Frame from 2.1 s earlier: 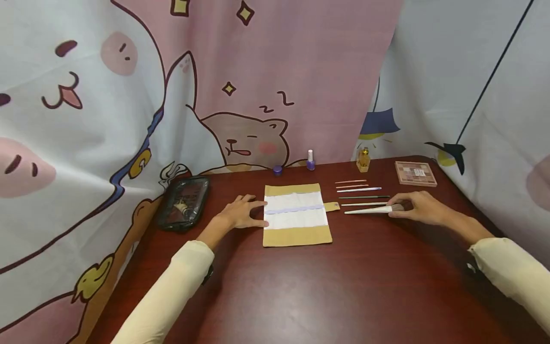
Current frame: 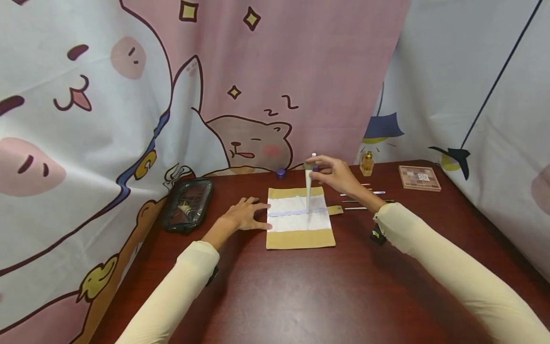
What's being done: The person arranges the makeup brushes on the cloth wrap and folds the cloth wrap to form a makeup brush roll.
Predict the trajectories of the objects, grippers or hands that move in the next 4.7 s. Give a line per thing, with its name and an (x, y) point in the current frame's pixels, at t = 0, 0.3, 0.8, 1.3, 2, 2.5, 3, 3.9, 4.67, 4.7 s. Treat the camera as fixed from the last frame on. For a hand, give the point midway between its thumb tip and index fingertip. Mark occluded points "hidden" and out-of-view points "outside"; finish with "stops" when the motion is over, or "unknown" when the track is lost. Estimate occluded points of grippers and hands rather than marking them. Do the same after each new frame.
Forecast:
large white powder brush: (308, 188) (298, 191) (283, 190) (276, 190) (275, 209) (275, 215) stops
right hand: (315, 168) (303, 171) (289, 174) (282, 177) (280, 197) (280, 206) (283, 203) (323, 191) (363, 190) (365, 191)

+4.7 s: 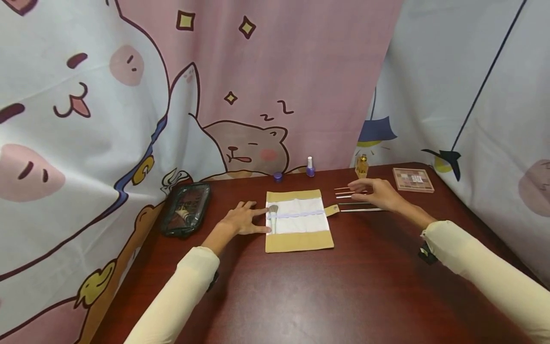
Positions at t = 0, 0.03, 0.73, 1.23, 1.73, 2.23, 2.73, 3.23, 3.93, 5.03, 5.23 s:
slim white makeup brush: (367, 210) (367, 210) (367, 210) (367, 210) (369, 209) (369, 204) (362, 194) (340, 192) (306, 190) (283, 192) (283, 193)
right hand: (358, 192) (360, 192) (391, 203) (393, 209) (395, 207) (393, 195) (376, 175) (346, 169) (310, 167) (287, 174) (287, 177)

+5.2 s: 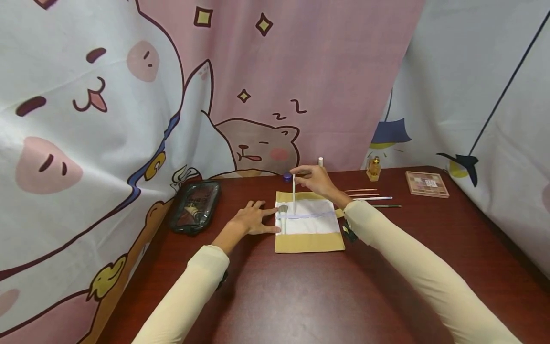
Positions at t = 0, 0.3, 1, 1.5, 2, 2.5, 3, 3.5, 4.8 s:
slim white makeup brush: (294, 193) (294, 199) (293, 215) (294, 219) stops
right hand: (298, 177) (300, 183) (299, 203) (299, 209) (302, 209) (317, 204) (339, 200) (365, 196) (399, 205)

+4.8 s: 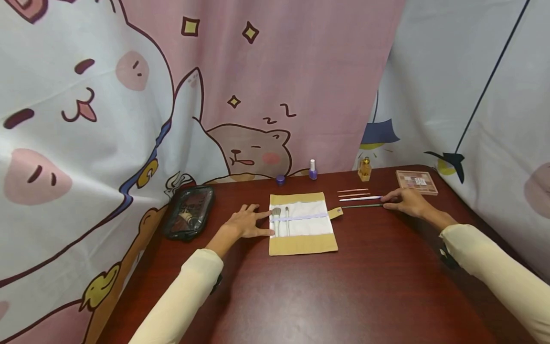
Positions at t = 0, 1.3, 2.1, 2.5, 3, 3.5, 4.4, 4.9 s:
thin dark green makeup brush: (366, 205) (371, 200) (352, 197) (331, 195) (309, 195) (300, 194) (298, 205) (298, 216)
right hand: (389, 204) (392, 186) (360, 173) (338, 173) (316, 174) (306, 173) (303, 187) (302, 199)

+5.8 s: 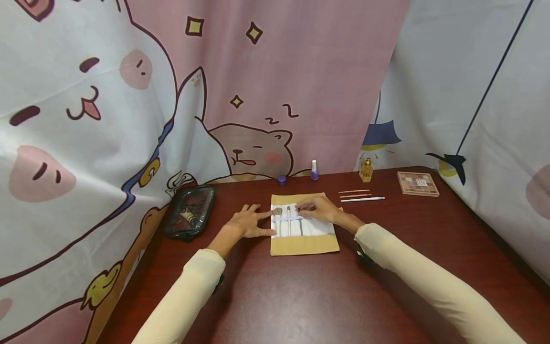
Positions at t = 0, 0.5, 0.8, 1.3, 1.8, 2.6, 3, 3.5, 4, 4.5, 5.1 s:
thin pale lavender makeup brush: (363, 199) (363, 199) (363, 199) (363, 199) (363, 199) (363, 199) (363, 198) (364, 200) (367, 199) (368, 193) (343, 189)
right hand: (304, 211) (309, 207) (317, 203) (340, 198) (360, 193) (385, 194) (384, 198) (386, 200) (389, 192) (379, 177) (350, 169)

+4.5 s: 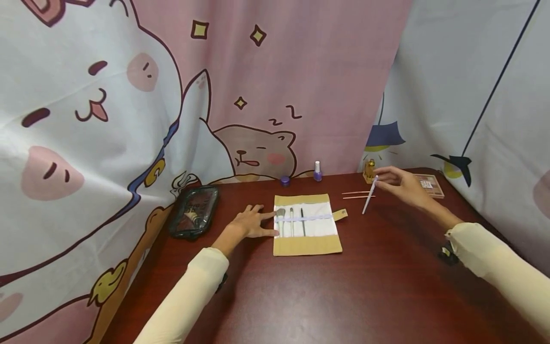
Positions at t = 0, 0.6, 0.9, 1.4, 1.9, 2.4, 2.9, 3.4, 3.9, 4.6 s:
thin pale lavender makeup brush: (370, 194) (345, 190) (332, 190) (317, 189) (311, 196) (311, 205) (312, 216) (313, 220) stops
right hand: (382, 179) (353, 170) (339, 171) (322, 172) (315, 179) (315, 188) (317, 200) (318, 206) (318, 209) (319, 211)

